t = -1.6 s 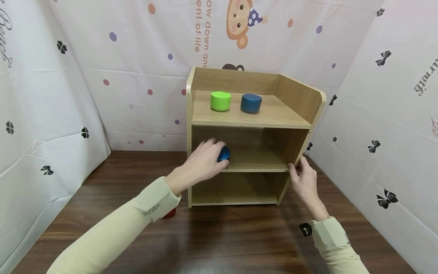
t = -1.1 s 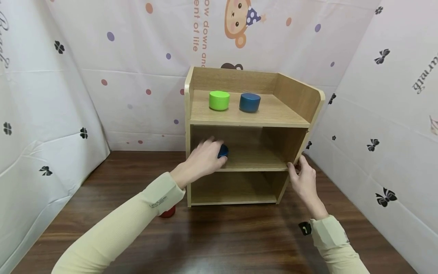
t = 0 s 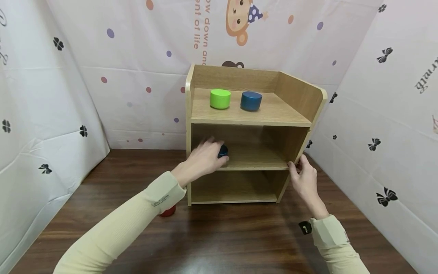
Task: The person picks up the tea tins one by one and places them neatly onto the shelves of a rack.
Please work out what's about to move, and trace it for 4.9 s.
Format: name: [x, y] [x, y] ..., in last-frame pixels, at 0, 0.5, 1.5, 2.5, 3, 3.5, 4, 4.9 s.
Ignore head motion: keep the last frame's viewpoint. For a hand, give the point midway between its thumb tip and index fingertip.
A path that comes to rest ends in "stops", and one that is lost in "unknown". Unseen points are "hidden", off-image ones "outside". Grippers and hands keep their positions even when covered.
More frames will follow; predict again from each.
red tea tin: hidden hidden hidden [150, 200] [150, 200] [150, 200] [148, 198] [168, 195]
left hand: [228, 151] [229, 155] [183, 177] [158, 195] [151, 201] [149, 203] [148, 200] [171, 197]

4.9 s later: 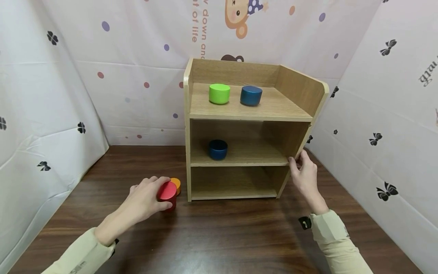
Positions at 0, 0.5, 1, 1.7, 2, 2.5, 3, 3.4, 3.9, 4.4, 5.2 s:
red tea tin: [167, 192] [185, 191] [210, 183] [246, 164] [255, 157] [255, 149] [252, 149] stops
left hand: [170, 194] [189, 194] [213, 186] [251, 167] [258, 159] [258, 154] [254, 153] [253, 154] [256, 146] [260, 160] [235, 185]

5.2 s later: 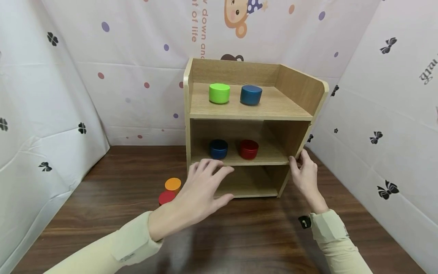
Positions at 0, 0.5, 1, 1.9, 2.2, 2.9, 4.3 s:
red tea tin: [166, 199] [166, 199] [166, 199] [166, 199] [166, 199] [171, 199] [217, 189]
left hand: [235, 184] [199, 179] [179, 187] [169, 202] [170, 203] [172, 202] [220, 189]

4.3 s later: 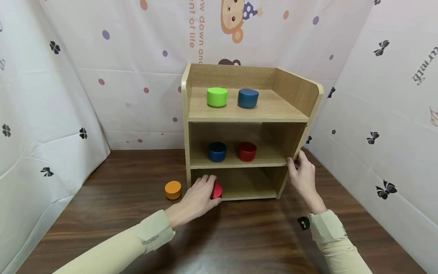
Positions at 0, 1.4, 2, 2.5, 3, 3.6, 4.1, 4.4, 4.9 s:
left hand: [219, 191] [225, 182] [225, 182] [224, 181] [222, 196] [197, 203] [178, 193] [176, 187] [177, 189]

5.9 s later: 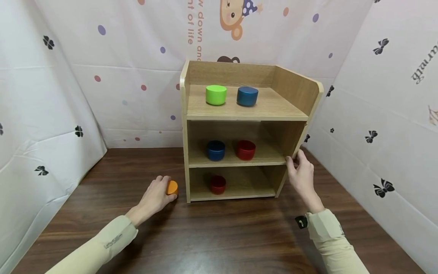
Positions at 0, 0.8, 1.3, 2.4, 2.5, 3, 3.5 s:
orange tea tin: [171, 188] [179, 200] [196, 204] [239, 188] [240, 186] [244, 183] [243, 183]
left hand: [173, 189] [183, 202] [200, 205] [242, 190] [244, 188] [248, 183] [248, 182]

